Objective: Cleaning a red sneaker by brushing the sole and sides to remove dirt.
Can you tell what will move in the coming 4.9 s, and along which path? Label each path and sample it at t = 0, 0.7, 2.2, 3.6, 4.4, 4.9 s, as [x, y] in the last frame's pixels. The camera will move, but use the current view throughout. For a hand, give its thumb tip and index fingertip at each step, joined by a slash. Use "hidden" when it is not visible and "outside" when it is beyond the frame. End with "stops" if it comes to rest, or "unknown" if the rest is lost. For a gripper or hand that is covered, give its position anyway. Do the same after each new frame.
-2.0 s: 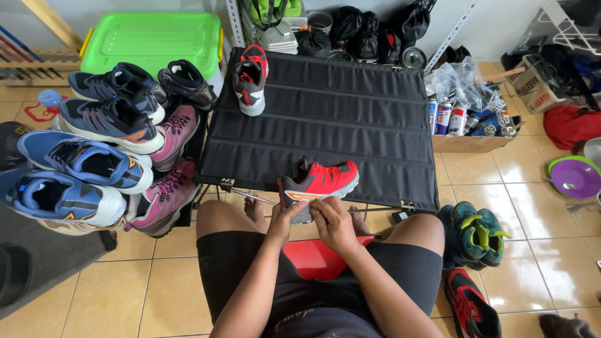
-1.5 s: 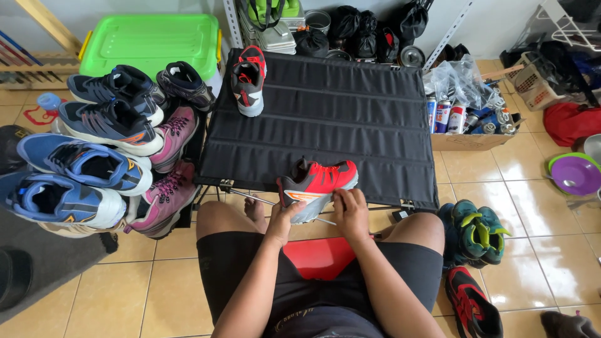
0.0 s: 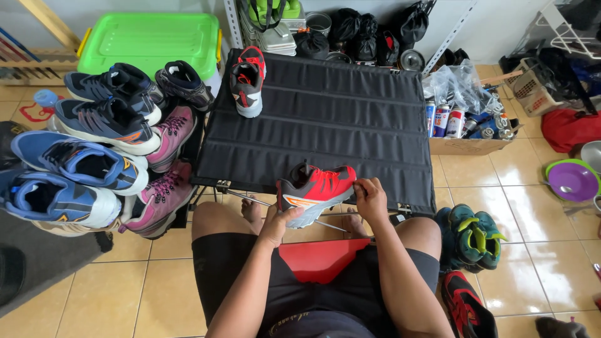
brown sponge: hidden [357, 177] [351, 181] [352, 176] [391, 175] [392, 174]
left hand: [308, 207]/[303, 198] [308, 205]/[303, 197] [309, 205]/[304, 198] [301, 203]/[298, 199] [302, 202]/[297, 197] [320, 228]/[310, 199]
right hand: [356, 186]/[355, 182] [360, 184]/[361, 184] [353, 196]/[360, 180] [353, 186]/[359, 186] [385, 188]/[400, 178] [356, 186]/[357, 183]

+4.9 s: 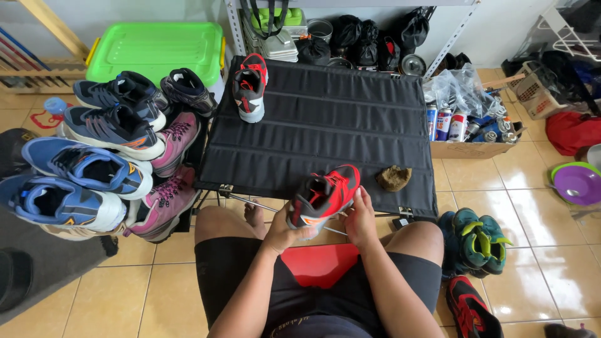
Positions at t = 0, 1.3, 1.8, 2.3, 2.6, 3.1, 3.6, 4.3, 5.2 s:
red sneaker with light grey sole: [325, 195] [320, 235] [320, 235] [319, 236] [319, 237] [319, 238] [319, 238] [319, 234] [295, 195]
left hand: [321, 231]/[311, 203] [326, 216]/[313, 196] [320, 211]/[305, 194] [318, 210]/[304, 195] [320, 213]/[301, 193] [318, 213]/[304, 195] [319, 214]/[307, 196] [320, 217]/[321, 203] [286, 190]/[283, 184]
right hand: [357, 190]/[359, 186] [324, 208]/[325, 192] [323, 206]/[323, 191] [324, 206]/[325, 193] [326, 207]/[327, 194] [324, 206]/[324, 195] [325, 205]/[322, 196] [335, 202]/[330, 194] [308, 221]/[314, 206]

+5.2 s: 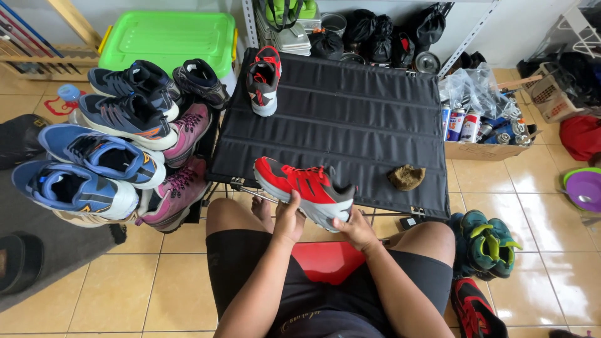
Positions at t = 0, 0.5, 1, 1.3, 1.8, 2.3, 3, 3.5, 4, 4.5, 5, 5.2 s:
red sneaker with light grey sole: [305, 191] [318, 198] [319, 198] [320, 199] [318, 199] [318, 200] [319, 199] [318, 200] [317, 193] [297, 191] stops
left hand: [296, 185]/[293, 179] [281, 186]/[264, 181] [296, 192]/[280, 181] [274, 177]/[265, 182] [276, 188]/[267, 188] [274, 177]/[257, 188] [269, 181]/[261, 185] [277, 181]/[263, 186] [279, 180]/[274, 172] [299, 192]/[278, 182] [315, 196]/[286, 179] [314, 196]/[286, 179]
right hand: [318, 218]/[324, 203] [337, 212]/[343, 200] [339, 212]/[346, 198] [340, 217]/[347, 198] [340, 217]/[346, 200] [339, 210]/[345, 200] [338, 208]/[344, 200] [338, 205]/[346, 194] [343, 197]/[351, 191] [340, 201]/[334, 202] stops

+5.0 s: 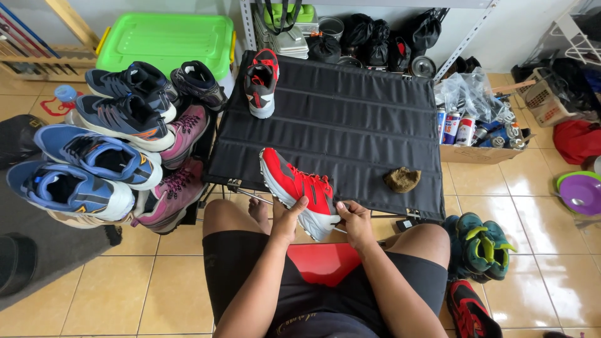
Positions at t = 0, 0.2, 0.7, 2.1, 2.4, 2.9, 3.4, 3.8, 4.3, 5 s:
red sneaker with light grey sole: [300, 192] [299, 192] [296, 192] [297, 192] [304, 190] [326, 137] [298, 89] [286, 66] [283, 56] [281, 58]
red sneaker with light grey sole: [262, 84] [262, 84] [262, 84] [262, 84] [262, 84] [262, 84] [262, 84] [262, 84] [257, 76] [253, 66]
left hand: [314, 197]/[285, 179] [313, 197]/[285, 180] [299, 192]/[280, 180] [283, 180]/[290, 176] [291, 175]/[302, 174] [304, 157]/[305, 158] [312, 168]/[309, 161] [305, 160]/[305, 160] [299, 155]/[303, 155] [298, 154]/[303, 155]
right hand: [337, 203]/[334, 205] [336, 204]/[333, 205] [332, 217]/[330, 210] [323, 229]/[329, 198] [319, 236]/[326, 214] [320, 185]/[334, 171] [291, 121]/[307, 109] [281, 98]/[294, 82] [261, 106]/[259, 85] [264, 85]/[272, 63]

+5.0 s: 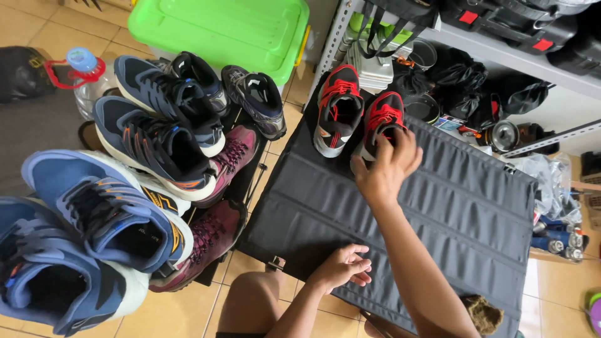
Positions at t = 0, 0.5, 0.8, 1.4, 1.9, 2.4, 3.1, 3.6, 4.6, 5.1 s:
red sneaker with light grey sole: [383, 122] [370, 124] [364, 131] stops
brown sponge: [483, 314] [483, 314] [483, 314] [498, 306] [511, 299] [492, 277] stops
red and black shoe: outside outside outside outside outside outside outside outside outside [514, 284]
left hand: [369, 261]/[369, 251] [369, 261]/[369, 251] [366, 259]/[367, 250] [371, 265]/[370, 252] [374, 280]/[374, 267] [387, 324]/[391, 291] outside outside outside outside
right hand: [355, 159]/[379, 137] [348, 158]/[371, 140] [358, 176]/[391, 151] [459, 302]/[475, 289] [499, 304]/[513, 299] outside/[457, 318] outside outside outside outside

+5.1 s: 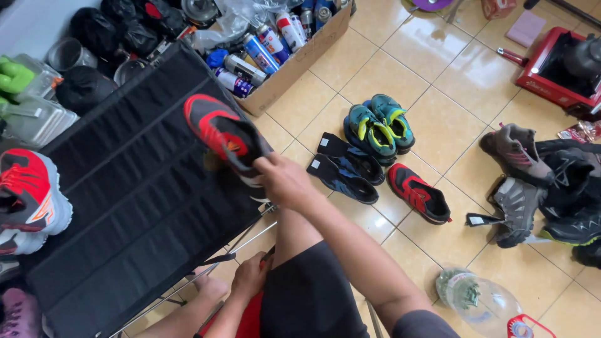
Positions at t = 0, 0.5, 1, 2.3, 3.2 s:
red and black shoe: [228, 139] [212, 143] [199, 158] stops
red and black shoe: [418, 193] [418, 193] [418, 193] [413, 194] [391, 215]
left hand: [272, 256]/[269, 262] [276, 253]/[273, 264] [275, 253]/[268, 265] [274, 253]/[267, 263] [270, 244]/[257, 231]
right hand: [262, 174]/[260, 170] [253, 184]/[244, 179] [239, 210]/[221, 184] [401, 220]/[403, 216] [380, 233]/[377, 232]

